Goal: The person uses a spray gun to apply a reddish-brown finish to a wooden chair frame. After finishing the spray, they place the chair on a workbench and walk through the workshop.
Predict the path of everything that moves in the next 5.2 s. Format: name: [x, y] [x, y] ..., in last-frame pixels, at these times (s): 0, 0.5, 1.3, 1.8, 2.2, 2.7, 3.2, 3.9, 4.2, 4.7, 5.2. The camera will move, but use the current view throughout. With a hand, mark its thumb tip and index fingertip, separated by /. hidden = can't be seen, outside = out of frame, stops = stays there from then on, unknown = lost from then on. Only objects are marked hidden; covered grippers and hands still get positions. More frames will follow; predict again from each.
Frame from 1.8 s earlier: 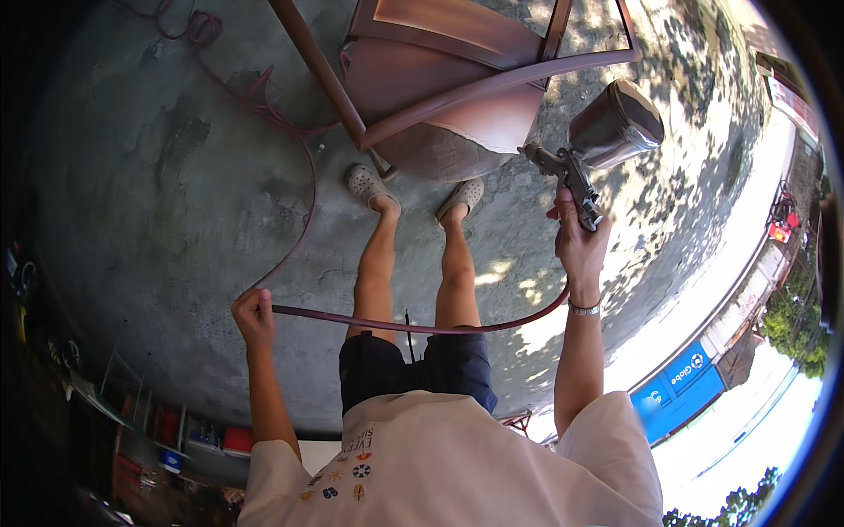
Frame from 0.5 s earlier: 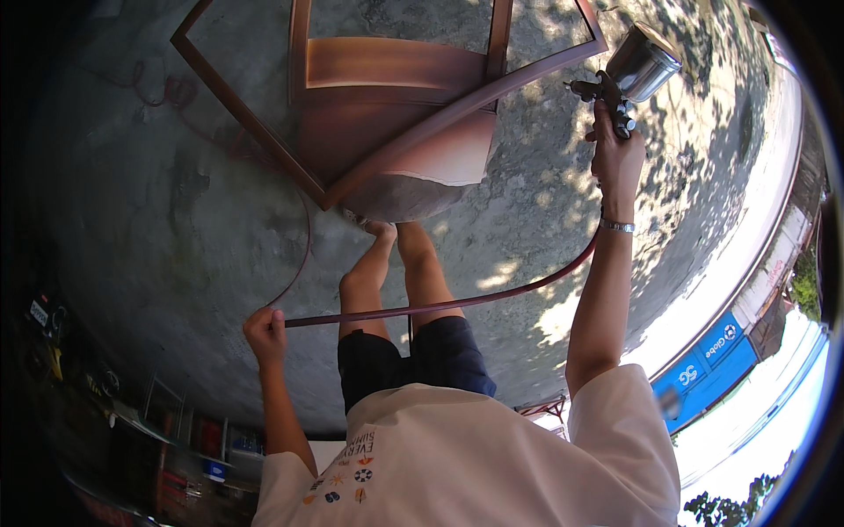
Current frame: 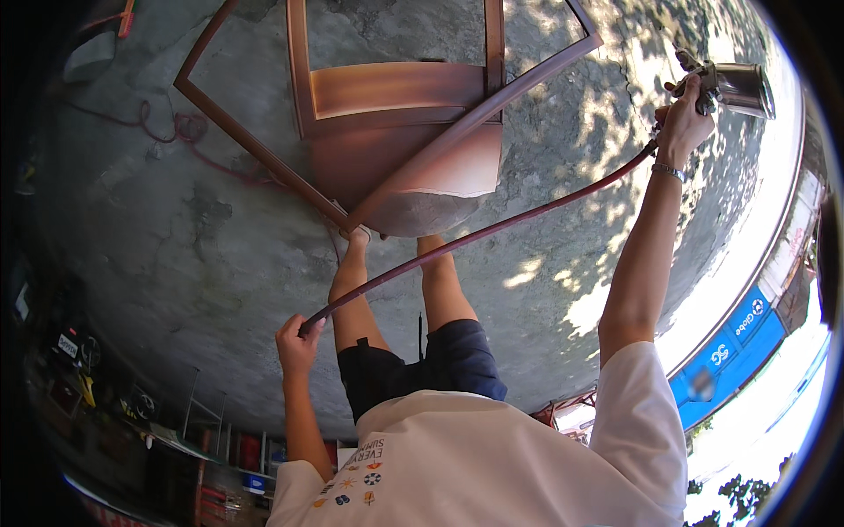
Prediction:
metal spray gun with paint cup: [719, 90] [641, 84] outside [269, 33] [240, 79] outside outside outside outside [262, 50] [277, 1]
long red air hose: [330, 310] [214, 283] [193, 256] [171, 240] [168, 224] [174, 187] [171, 160] [180, 161] [158, 186] [149, 199] [154, 188]
left hand: [322, 318]/[307, 332] [157, 319]/[160, 337] [113, 308]/[120, 325] [92, 266]/[98, 286] [81, 251]/[85, 270] [79, 206]/[77, 233] [82, 173]/[74, 206] [77, 182]/[76, 213] [65, 204]/[67, 233] [64, 226]/[67, 249] [62, 220]/[65, 244]
right hand: [693, 74]/[676, 87] [598, 78]/[577, 86] outside [245, 75]/[254, 92] [215, 129]/[228, 134] outside outside outside outside/[326, 3] [235, 95]/[246, 104] [250, 43]/[261, 54]

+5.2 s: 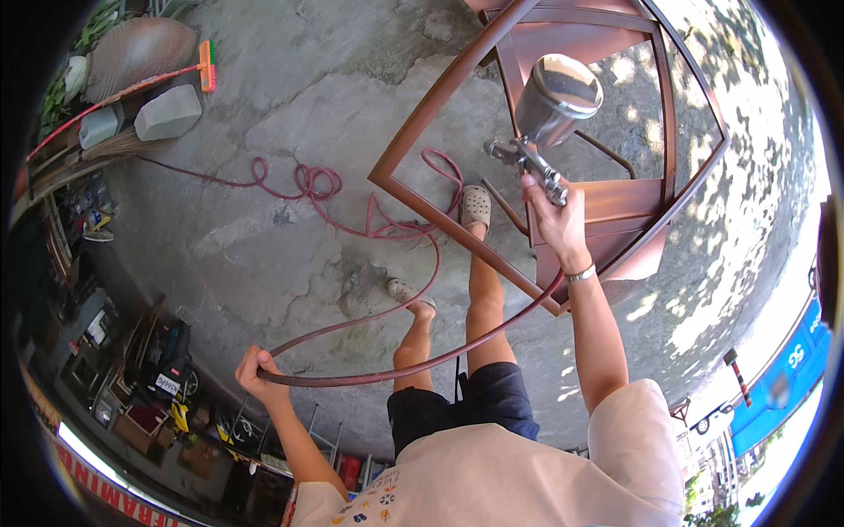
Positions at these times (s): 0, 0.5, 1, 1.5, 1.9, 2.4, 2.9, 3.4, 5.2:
metal spray gun with paint cup: [541, 129] [676, 3] outside [569, 120] [413, 215] outside outside [608, 115] [59, 354]
long red air hose: [396, 307] [427, 288] [420, 297] [384, 319] [375, 325] [386, 314] [418, 300] [401, 312] [159, 382]
left hand: [261, 350]/[260, 366] [317, 317]/[298, 347] [336, 320]/[322, 348] [288, 360]/[292, 376] [280, 381]/[288, 389] [315, 364]/[312, 382] [352, 342]/[339, 370] [305, 345]/[304, 364] [315, 384]/[329, 382]
right hand: [526, 180]/[530, 188] [657, 15]/[652, 38] [677, 3]/[679, 30] [552, 188]/[561, 191] [418, 293]/[435, 284] [588, 8]/[604, 31] outside/[670, 7] [588, 154]/[578, 167] [72, 357]/[79, 344]

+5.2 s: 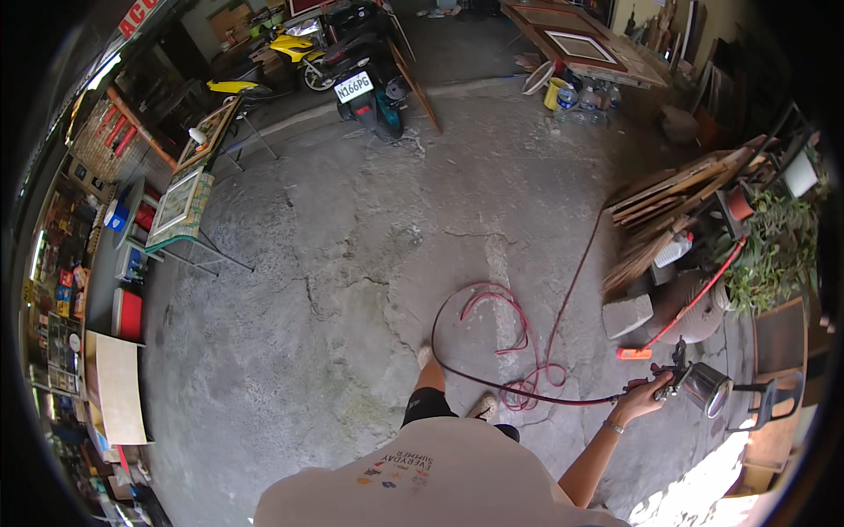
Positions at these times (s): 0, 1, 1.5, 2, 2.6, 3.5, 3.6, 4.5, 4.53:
metal spray gun with paint cup: [691, 382] [560, 66] [589, 41] [585, 26] [607, 11] [700, 77] [707, 84] [727, 147] [728, 148]
long red air hose: [527, 382] [479, 163] [500, 102] [524, 64] [563, 50] [646, 89] [651, 92] [659, 130] [659, 130]
left hand: [377, 433]/[373, 440] [506, 143]/[512, 135] [566, 103]/[571, 91] [571, 65]/[572, 62] [599, 39]/[598, 40] [680, 92]/[678, 93] [687, 98]/[685, 99] [710, 155]/[709, 156] [710, 156]/[709, 157]
right hand: [671, 371]/[659, 367] [568, 105]/[565, 112] [580, 76]/[585, 83] [578, 52]/[592, 58] [574, 165]/[575, 170] [601, 173]/[595, 178] [582, 163]/[574, 165] [563, 113]/[557, 113] [562, 112]/[556, 112]

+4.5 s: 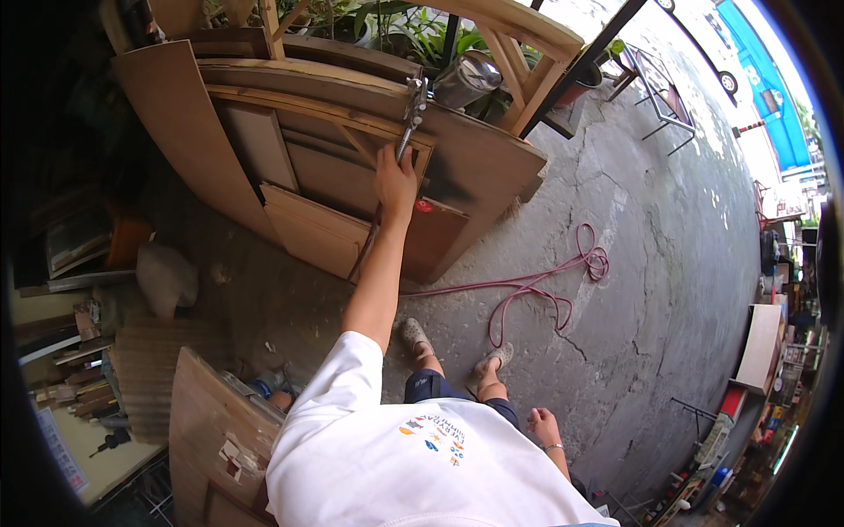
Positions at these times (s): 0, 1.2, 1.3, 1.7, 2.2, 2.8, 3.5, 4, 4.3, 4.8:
metal spray gun with paint cup: [442, 94] [462, 91] [462, 91] [462, 91] hidden hidden hidden hidden hidden hidden
long red air hose: [527, 283] [557, 268] stops
left hand: [408, 148]/[398, 151] [467, 267]/[452, 259] [508, 298]/[497, 291] [620, 318]/[617, 312] [574, 332]/[561, 334] [680, 241]/[674, 243] [657, 185]/[652, 191] [649, 90]/[641, 97] [639, 82]/[630, 91] [635, 78]/[633, 87]
right hand: [534, 409]/[532, 413] [537, 411]/[534, 415] [546, 408]/[542, 413] [627, 393]/[621, 395] [677, 374]/[671, 374] [693, 325]/[689, 330] [724, 185]/[721, 189] [709, 113]/[704, 117] [686, 87]/[680, 92] [674, 80]/[669, 85]

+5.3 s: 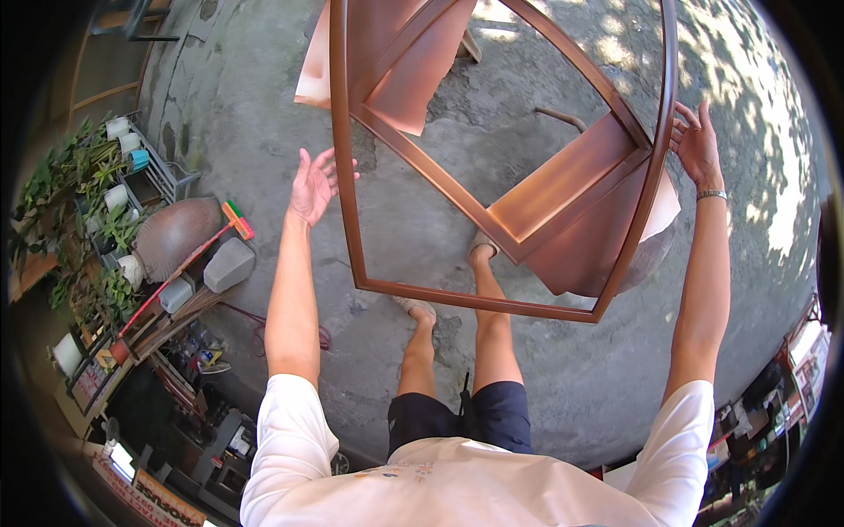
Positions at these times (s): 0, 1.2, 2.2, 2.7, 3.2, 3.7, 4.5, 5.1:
large reddish-brown wooden frame: [494, 138] [644, 484] [631, 503] [642, 507] [646, 502] [646, 500] [651, 490] [653, 488]
left hand: [299, 149]/[343, 148] [731, 491]/[707, 445] [708, 484]/[697, 473] [693, 496]/[685, 488] [686, 496]/[680, 487] [680, 495]/[676, 488] [679, 486]/[676, 480] [680, 484]/[676, 478]
right hand: [702, 103]/[670, 104] outside/[642, 509] outside outside/[604, 524] outside/[612, 518] [614, 523]/[617, 514] [625, 508]/[627, 501] [628, 505]/[630, 496]

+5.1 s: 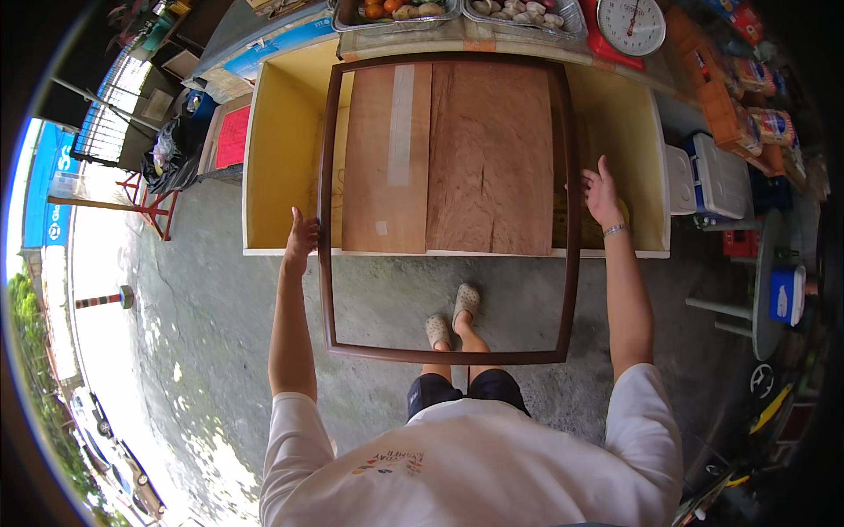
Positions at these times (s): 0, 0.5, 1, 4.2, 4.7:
large reddish-brown wooden frame: [448, 204] [451, 185] [447, 212] hidden hidden
left hand: [293, 207]/[325, 220] [294, 183]/[321, 197] [263, 264]/[272, 261] [648, 455]/[642, 456] [703, 424]/[699, 423]
right hand: [604, 157]/[575, 171] [602, 138]/[575, 151] [627, 199]/[615, 197] unknown

